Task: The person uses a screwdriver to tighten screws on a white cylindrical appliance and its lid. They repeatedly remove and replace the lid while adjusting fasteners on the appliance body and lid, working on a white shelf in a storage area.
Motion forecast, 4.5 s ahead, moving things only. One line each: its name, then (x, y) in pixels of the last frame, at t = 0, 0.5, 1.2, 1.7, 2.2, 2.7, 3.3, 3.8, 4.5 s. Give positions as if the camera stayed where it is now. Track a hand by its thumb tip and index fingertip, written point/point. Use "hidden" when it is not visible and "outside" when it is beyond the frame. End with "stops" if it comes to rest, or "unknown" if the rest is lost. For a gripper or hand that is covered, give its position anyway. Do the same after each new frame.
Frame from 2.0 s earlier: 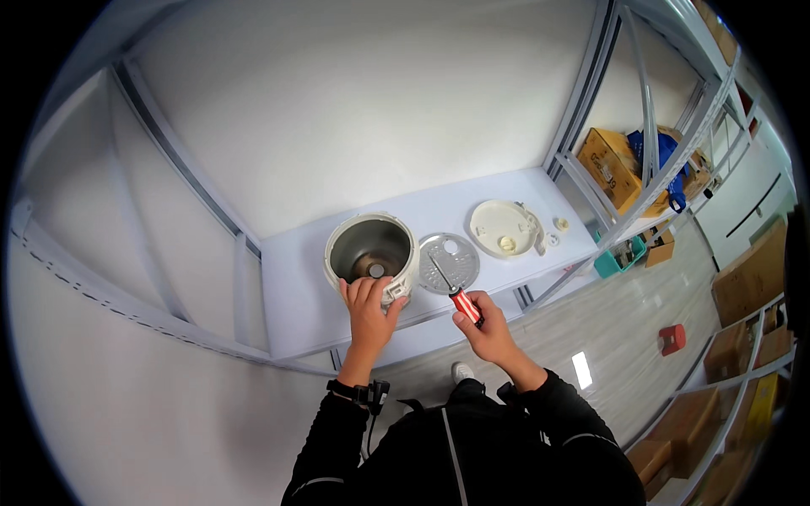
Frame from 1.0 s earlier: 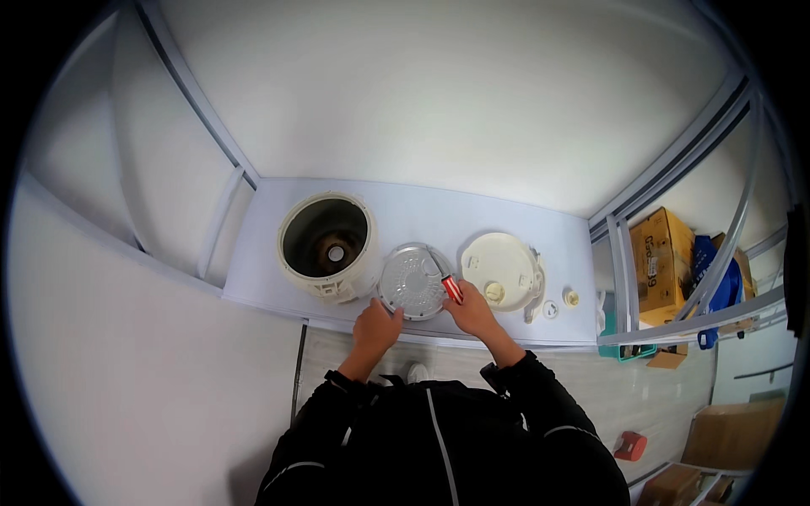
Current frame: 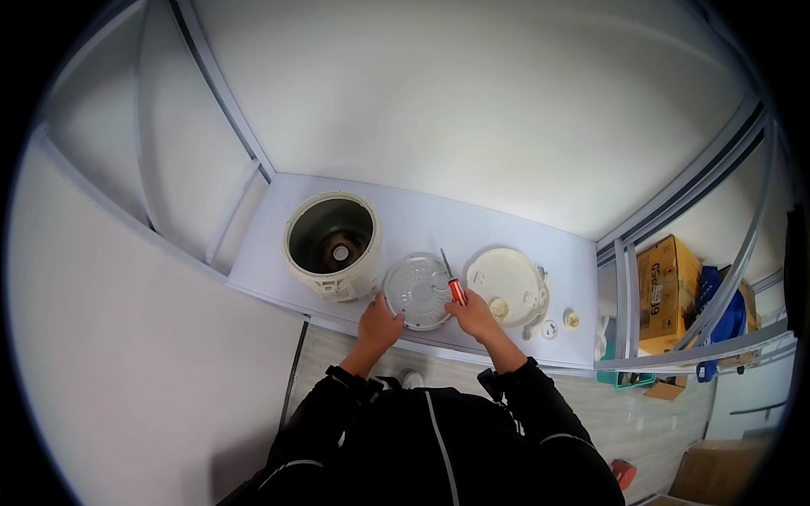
red, white and black screwdriver: (454, 283) (451, 282) (470, 276) (475, 257) (428, 249) (387, 242) (383, 248) (377, 245) (375, 251)
round metal lid with a hole: (420, 292) (418, 294) (427, 282) (418, 263) (366, 255) (337, 235) stops
left hand: (401, 316)/(381, 293) (398, 319)/(377, 289) (397, 304)/(377, 274) (381, 289)/(358, 252) (330, 273)/(311, 246) (304, 250)/(295, 222) (309, 254)/(302, 223) stops
right hand: (446, 304)/(454, 304) (445, 304)/(453, 303) (463, 299)/(471, 296) (463, 287)/(470, 276) (415, 280)/(421, 261) (371, 267)/(385, 250) (368, 271)/(383, 251) (365, 266)/(378, 255) (363, 271)/(377, 261)

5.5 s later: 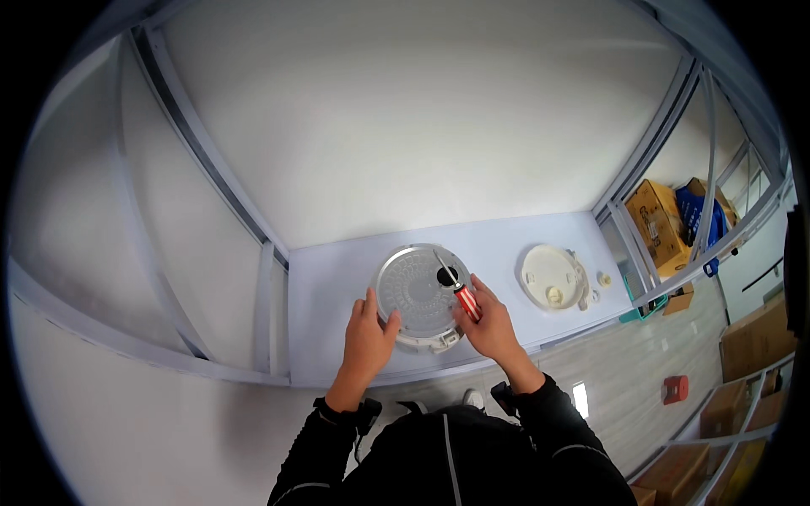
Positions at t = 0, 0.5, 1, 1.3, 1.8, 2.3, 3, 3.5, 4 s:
red, white and black screwdriver: (461, 291) (467, 290) (487, 284) (474, 291) (481, 268) (489, 267) (496, 253) (502, 265) (504, 270)
round metal lid with a hole: (421, 292) (422, 289) (421, 289) (420, 291) (425, 287) (432, 286) (434, 283) stops
white cylindrical rice cooker body: (421, 300) (421, 300) (421, 300) (426, 303) (432, 299) (439, 297) (439, 293) stops
left hand: (397, 316)/(369, 289) (392, 304)/(369, 286) (370, 303)/(357, 283) (369, 308)/(355, 288) (388, 320)/(365, 303) (406, 324)/(378, 310) (421, 328)/(386, 317) (457, 312)/(455, 306) (454, 306)/(451, 306)
right hand: (458, 311)/(462, 300) (461, 311)/(462, 297) (476, 308)/(477, 302) (471, 315)/(474, 315) (476, 292)/(475, 288) (486, 289)/(485, 283) (490, 274)/(486, 268) (496, 287)/(494, 278) (500, 292)/(496, 282)

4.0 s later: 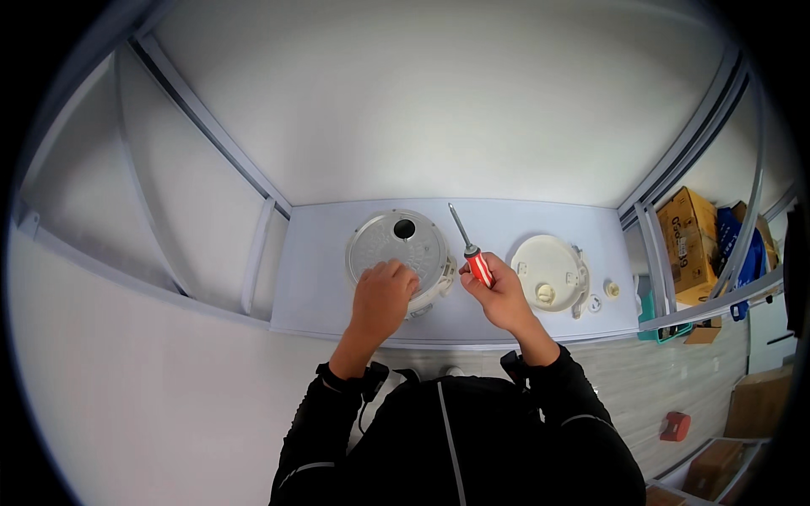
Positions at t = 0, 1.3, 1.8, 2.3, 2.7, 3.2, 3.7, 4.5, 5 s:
red, white and black screwdriver: (473, 254) (462, 261) (461, 262) (449, 267) (473, 270) (437, 276) (424, 276) (415, 276) (405, 276)
left hand: (413, 283)/(411, 282) (403, 300)/(405, 297) (405, 302)/(408, 298) (406, 302)/(406, 297) (409, 303)/(406, 300) stops
right hand: (462, 278)/(464, 266) (452, 284)/(452, 273) (452, 284)/(452, 274) (457, 301)/(458, 274) (478, 283)/(499, 242) (444, 283)/(457, 233) (427, 284)/(437, 234) (411, 292)/(413, 238) (404, 296)/(397, 242)

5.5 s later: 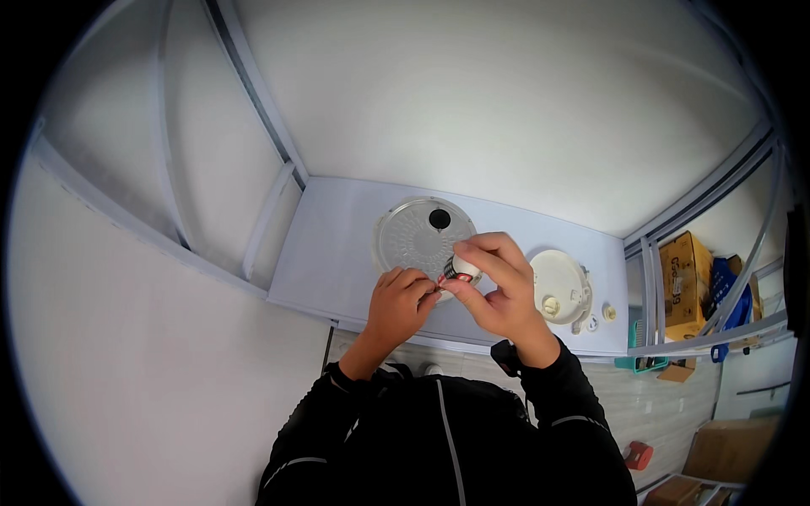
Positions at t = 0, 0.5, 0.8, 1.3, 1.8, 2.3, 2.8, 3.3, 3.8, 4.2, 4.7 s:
red, white and black screwdriver: (456, 268) (462, 272) (455, 271) (461, 270) (456, 273) (459, 268) (463, 272) (459, 276) (470, 293) (459, 294) (485, 270)
left hand: (435, 296)/(432, 290) (435, 297)/(432, 290) (434, 297)/(432, 289) (434, 297)/(432, 290) (435, 296)/(433, 289) (434, 298)/(433, 287) (415, 290)/(413, 267) (417, 277)/(416, 273) (389, 253)/(387, 252) (387, 262)/(386, 258) (398, 286)/(396, 280)
right hand: (453, 284)/(456, 243) (458, 282)/(459, 241) (450, 287)/(453, 241) (455, 282)/(459, 236) (445, 286)/(452, 239) (441, 284)/(458, 224) (445, 285)/(466, 229) (440, 290)/(459, 234) (460, 299)/(463, 265) (450, 302)/(454, 281) (474, 272)/(485, 253)

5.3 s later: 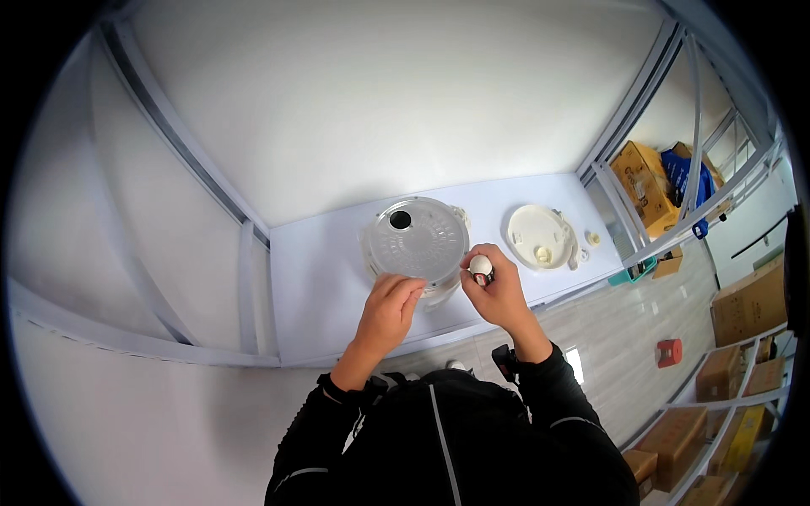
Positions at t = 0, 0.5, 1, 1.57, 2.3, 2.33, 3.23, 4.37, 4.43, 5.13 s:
red, white and black screwdriver: (481, 271) (484, 272) (493, 268) (498, 272) (492, 264) (489, 266) (461, 255) (457, 252) (457, 252) (447, 254)
right hand: (464, 274)/(468, 258) (467, 276)/(471, 260) (475, 271)/(479, 257) (480, 278)/(485, 265) (490, 293)/(492, 239) (488, 293)/(490, 240) (448, 280)/(459, 213) (445, 267)/(447, 214) (444, 268)/(447, 216) (442, 265)/(436, 217)

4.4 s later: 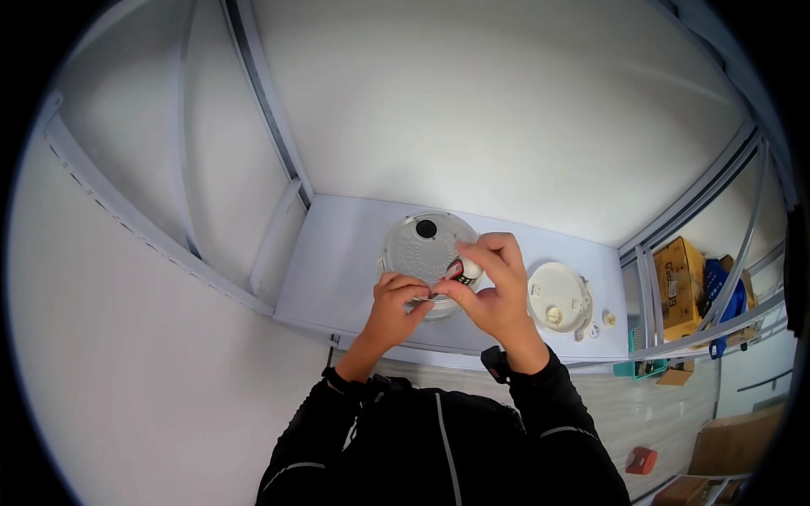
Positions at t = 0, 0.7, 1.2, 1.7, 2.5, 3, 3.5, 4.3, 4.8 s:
right hand: (443, 283)/(461, 236) (440, 278)/(448, 231) (433, 294)/(439, 252) (437, 295)/(440, 254) (451, 287)/(455, 247) (445, 291)/(451, 249) (446, 290)/(466, 233) (433, 275)/(465, 230) (460, 260)/(493, 221)

